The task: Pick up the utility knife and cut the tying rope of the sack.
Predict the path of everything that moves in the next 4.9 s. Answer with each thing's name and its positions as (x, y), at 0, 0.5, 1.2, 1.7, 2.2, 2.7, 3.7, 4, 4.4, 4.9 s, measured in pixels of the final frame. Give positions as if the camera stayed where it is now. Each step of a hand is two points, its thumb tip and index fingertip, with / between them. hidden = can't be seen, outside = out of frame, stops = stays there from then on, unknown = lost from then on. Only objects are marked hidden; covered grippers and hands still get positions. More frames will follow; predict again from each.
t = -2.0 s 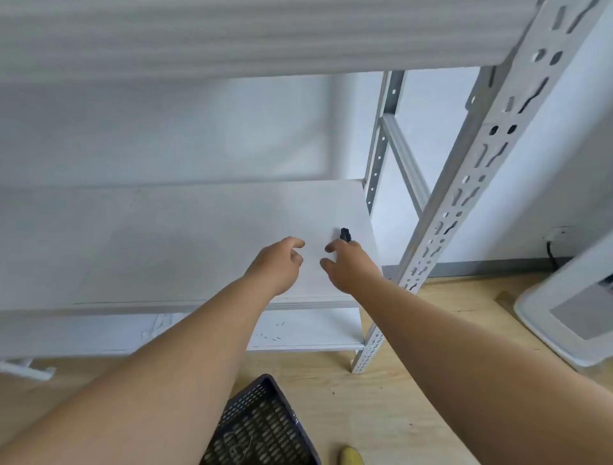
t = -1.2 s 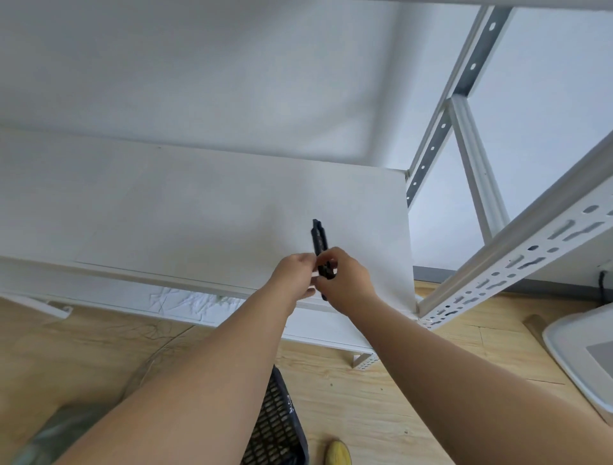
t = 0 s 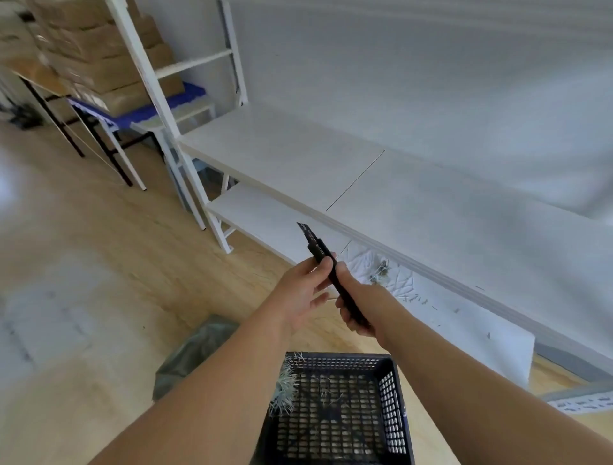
black utility knife: (334, 275) (319, 367) (235, 407) (233, 412) (237, 384) (217, 375) (253, 395) (258, 394) (261, 388) (253, 393)
green woven sack: (206, 364) (206, 364) (206, 364) (206, 364) (214, 402) (212, 404) (218, 412) stops
left hand: (332, 259)/(339, 257) (247, 379)/(252, 383) (183, 416)/(189, 414) (207, 411)/(214, 400) (230, 381)/(224, 372) (212, 388)/(220, 386) (242, 405)/(233, 380) (235, 391)/(232, 388) (242, 402)/(244, 382) (244, 399)/(245, 385)
right hand: (337, 259)/(332, 302) (294, 364)/(305, 375) (220, 392)/(229, 397) (225, 413)/(225, 410) (232, 385)/(232, 376) (210, 377)/(205, 370) (241, 397)/(240, 389) (247, 390)/(246, 390) (249, 385)/(248, 379) (245, 394)/(244, 393)

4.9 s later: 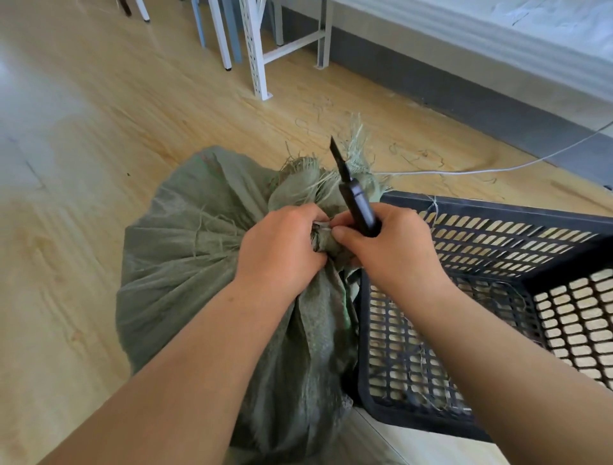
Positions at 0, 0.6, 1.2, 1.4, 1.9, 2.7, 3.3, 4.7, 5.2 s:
black utility knife: (366, 219) (384, 219) (388, 217) (382, 216) (399, 236) (373, 273) (368, 276) (358, 274) (358, 269)
green woven sack: (249, 288) (260, 290) (246, 301) (253, 302) (253, 301) (251, 295) (248, 296) stops
thin white sack tie: (323, 224) (328, 229) (335, 234) (338, 231) (329, 219) (327, 215) (322, 214) (315, 209) (317, 212)
left hand: (325, 247)/(331, 213) (365, 242)/(356, 216) (354, 238)/(348, 228) (347, 232)/(344, 226) (331, 219)/(330, 215) (329, 215)/(326, 213) (327, 213)/(326, 211) (320, 208)/(320, 204) (324, 208)/(325, 205)
right hand: (336, 229)/(334, 222) (345, 228)/(351, 224) (349, 229)/(356, 225) (343, 225)/(352, 224) (364, 207)/(360, 217) (347, 252)/(345, 214) (344, 256)/(343, 216) (335, 251)/(334, 216) (333, 245)/(333, 212)

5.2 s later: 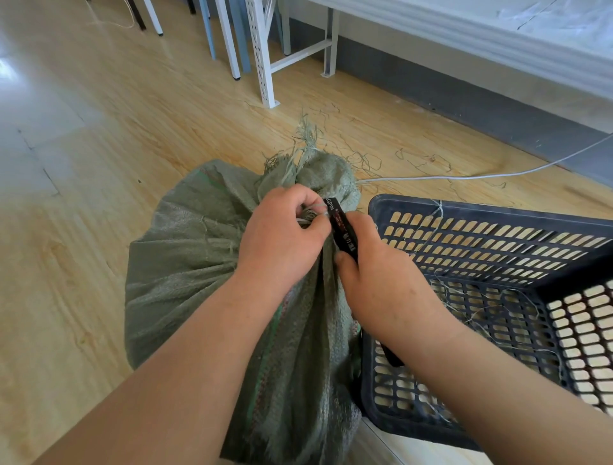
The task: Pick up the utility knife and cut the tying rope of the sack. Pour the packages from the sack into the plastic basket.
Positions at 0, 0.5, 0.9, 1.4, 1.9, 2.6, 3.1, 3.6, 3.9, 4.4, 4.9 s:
black utility knife: (360, 273) (363, 279) (358, 272) (359, 276) (359, 279) (374, 230) (387, 222) (600, 139) outside outside outside
green woven sack: (247, 299) (247, 298) (244, 299) (243, 301) (244, 301) (247, 296) (257, 281) (402, 178) outside stops
thin white sack tie: (317, 215) (317, 215) (315, 214) (316, 214) (313, 214) (326, 218) (339, 204) (547, 89) outside hidden hidden
left hand: (327, 212)/(327, 209) (324, 212)/(322, 209) (322, 212)/(322, 208) (322, 212)/(321, 210) (322, 213)/(323, 209) (337, 218)/(338, 210) (351, 225)/(331, 181) (478, 124)/(472, 90) outside (608, 105)/(596, 86) outside
right hand: (336, 249)/(335, 216) (337, 252)/(337, 217) (334, 249)/(331, 215) (336, 253)/(330, 213) (335, 254)/(329, 210) (338, 211)/(350, 220) (356, 196)/(360, 209) (569, 93)/(568, 111) outside outside outside

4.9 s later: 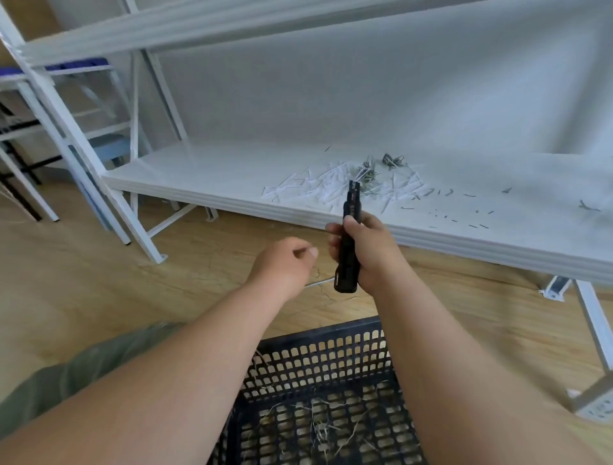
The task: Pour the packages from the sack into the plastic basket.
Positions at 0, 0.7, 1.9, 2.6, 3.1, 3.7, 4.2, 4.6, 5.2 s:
black utility knife: (350, 237) (159, 409) (190, 332) (268, 354) (166, 369) (107, 376) (102, 383) (146, 396) outside
green woven sack: (86, 379) (86, 379) outside outside outside outside outside outside hidden
left hand: (315, 246)/(313, 242) (138, 361)/(140, 347) (184, 428)/(180, 359) (162, 456)/(156, 418) (115, 416)/(127, 397) outside outside outside outside
right hand: (346, 220)/(343, 213) (144, 401)/(148, 416) (169, 341)/(171, 343) (255, 367)/(272, 358) (157, 384)/(159, 364) (95, 392)/(98, 358) (86, 409)/(94, 400) (106, 423)/(133, 409) outside

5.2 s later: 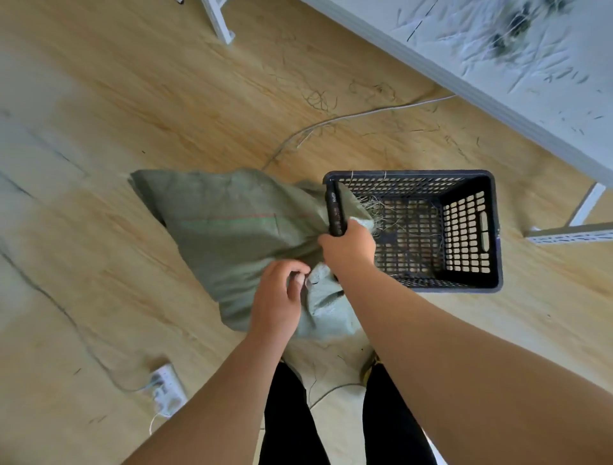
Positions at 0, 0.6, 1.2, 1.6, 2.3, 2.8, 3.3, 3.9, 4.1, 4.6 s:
black utility knife: (337, 228) (365, 254) (416, 245) (446, 229) (460, 142) (432, 172) (408, 205) (454, 217) (524, 157) outside
green woven sack: (263, 244) (293, 259) (312, 217) (335, 207) (395, 266) (352, 249) (326, 241) (343, 238) (339, 263) (328, 245)
left hand: (295, 271)/(302, 265) (237, 175)/(235, 179) outside/(181, 19) outside outside outside/(260, 14) outside/(246, 5) outside outside (247, 188)/(243, 169)
right hand: (324, 239)/(330, 237) (353, 269)/(356, 261) (389, 253)/(399, 247) (400, 238)/(416, 230) (421, 173)/(438, 134) (414, 186)/(421, 170) (391, 210)/(400, 201) (409, 213)/(428, 209) (476, 155)/(496, 129) outside

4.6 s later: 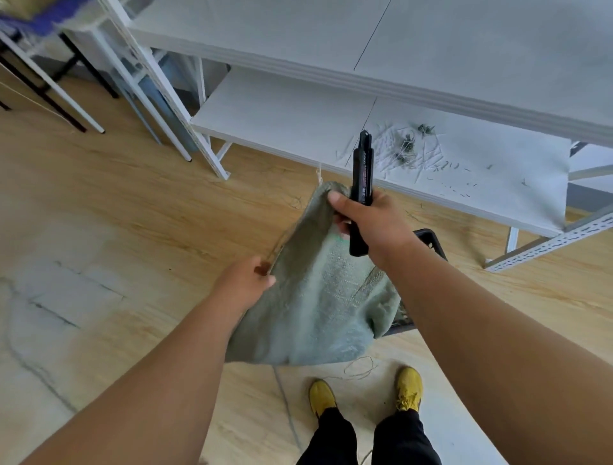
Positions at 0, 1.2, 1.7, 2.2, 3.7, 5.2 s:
black utility knife: (361, 195) (588, 186) (587, 178) (521, 199) (510, 195) (561, 174)
green woven sack: (316, 292) (457, 287) (479, 279) (446, 284) (477, 278) (478, 264)
left hand: (274, 276)/(269, 268) (389, 214)/(389, 213) (442, 194)/(444, 197) (424, 256)/(409, 237) (473, 195)/(484, 177) (424, 191)/(428, 184)
right hand: (327, 198)/(340, 203) (541, 189)/(556, 190) (548, 189)/(556, 179) (490, 210)/(514, 207) (477, 212)/(485, 198) (542, 169)/(551, 175)

